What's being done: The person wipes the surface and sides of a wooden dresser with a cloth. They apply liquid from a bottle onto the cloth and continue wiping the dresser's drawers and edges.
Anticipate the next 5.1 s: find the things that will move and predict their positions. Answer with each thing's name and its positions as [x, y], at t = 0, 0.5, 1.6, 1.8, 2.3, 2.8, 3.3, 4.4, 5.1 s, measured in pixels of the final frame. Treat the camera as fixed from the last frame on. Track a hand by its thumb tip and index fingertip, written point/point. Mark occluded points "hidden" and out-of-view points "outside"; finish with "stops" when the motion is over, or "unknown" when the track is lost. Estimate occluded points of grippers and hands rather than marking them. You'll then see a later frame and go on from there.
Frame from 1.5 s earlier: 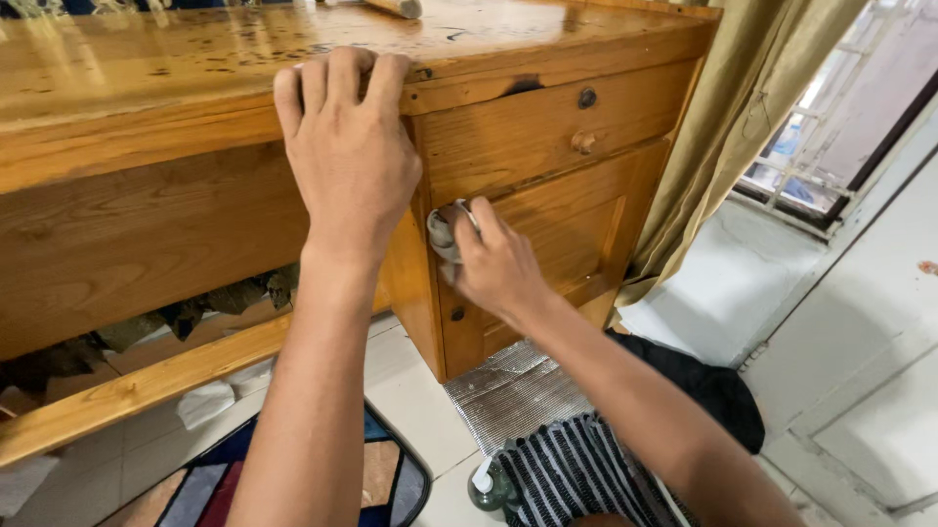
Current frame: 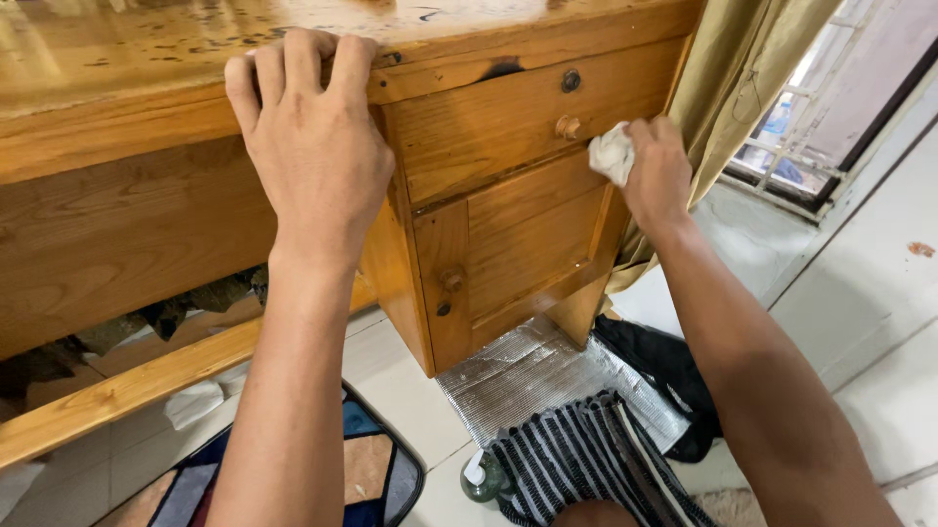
crumpled off-white cloth: [611, 154] [522, 194] [645, 150] [628, 194] [637, 32] [435, 121] [503, 70] [399, 87] hidden
left hand: [330, 112]/[359, 69] [346, 108]/[362, 71] [344, 124]/[333, 87] [341, 119]/[341, 100] [346, 80]/[337, 85] [333, 76]/[357, 65] [360, 80]/[362, 51] [367, 75]/[342, 37] unknown
right hand: [623, 155]/[625, 132] [534, 194]/[534, 168] [641, 161]/[657, 139] [633, 194]/[646, 169] [635, 35]/[655, 18] [443, 135]/[449, 83] [486, 103]/[522, 48] unknown

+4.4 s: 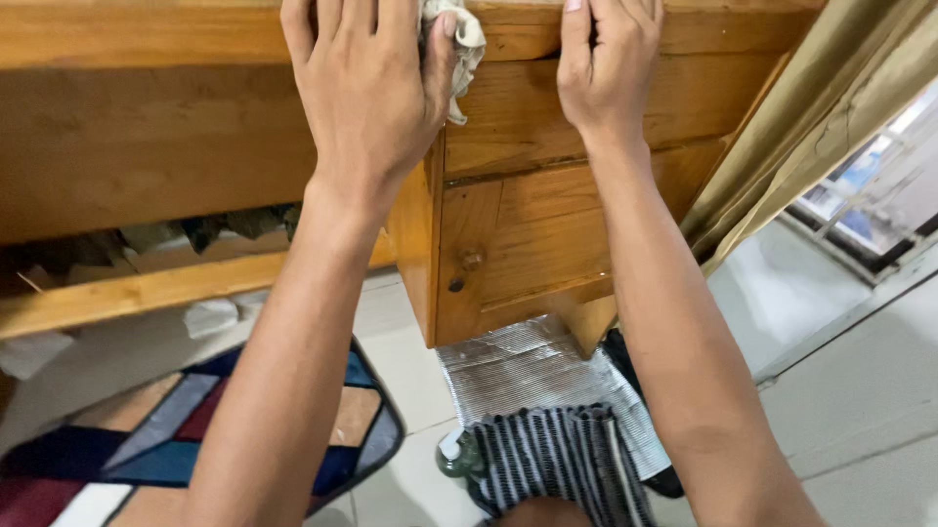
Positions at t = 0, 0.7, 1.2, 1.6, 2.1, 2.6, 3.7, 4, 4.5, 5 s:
crumpled off-white cloth: [460, 47] hidden hidden [522, 94] hidden hidden [502, 77] [504, 95] [530, 8] hidden

